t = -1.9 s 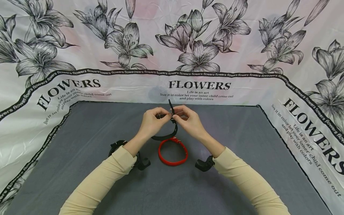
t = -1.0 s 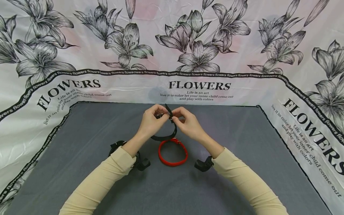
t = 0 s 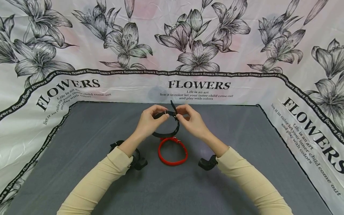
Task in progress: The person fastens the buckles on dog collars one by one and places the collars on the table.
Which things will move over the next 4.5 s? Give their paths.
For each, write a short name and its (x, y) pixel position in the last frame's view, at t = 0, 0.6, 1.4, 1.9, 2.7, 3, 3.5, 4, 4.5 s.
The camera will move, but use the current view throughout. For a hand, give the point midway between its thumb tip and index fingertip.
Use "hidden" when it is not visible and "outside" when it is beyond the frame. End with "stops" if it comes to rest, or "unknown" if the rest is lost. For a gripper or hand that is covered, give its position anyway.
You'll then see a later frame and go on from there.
black dog collar: (164, 124) (165, 127) (165, 127) (166, 126) (167, 125) (174, 127) (186, 132) (197, 134) (210, 142)
left hand: (171, 112) (173, 115) (174, 115) (174, 114) (168, 110) (172, 115) (181, 122) (192, 125) (202, 133)
right hand: (179, 112) (178, 111) (177, 117) (178, 116) (179, 118) (184, 119) (194, 123) (204, 126) (216, 132)

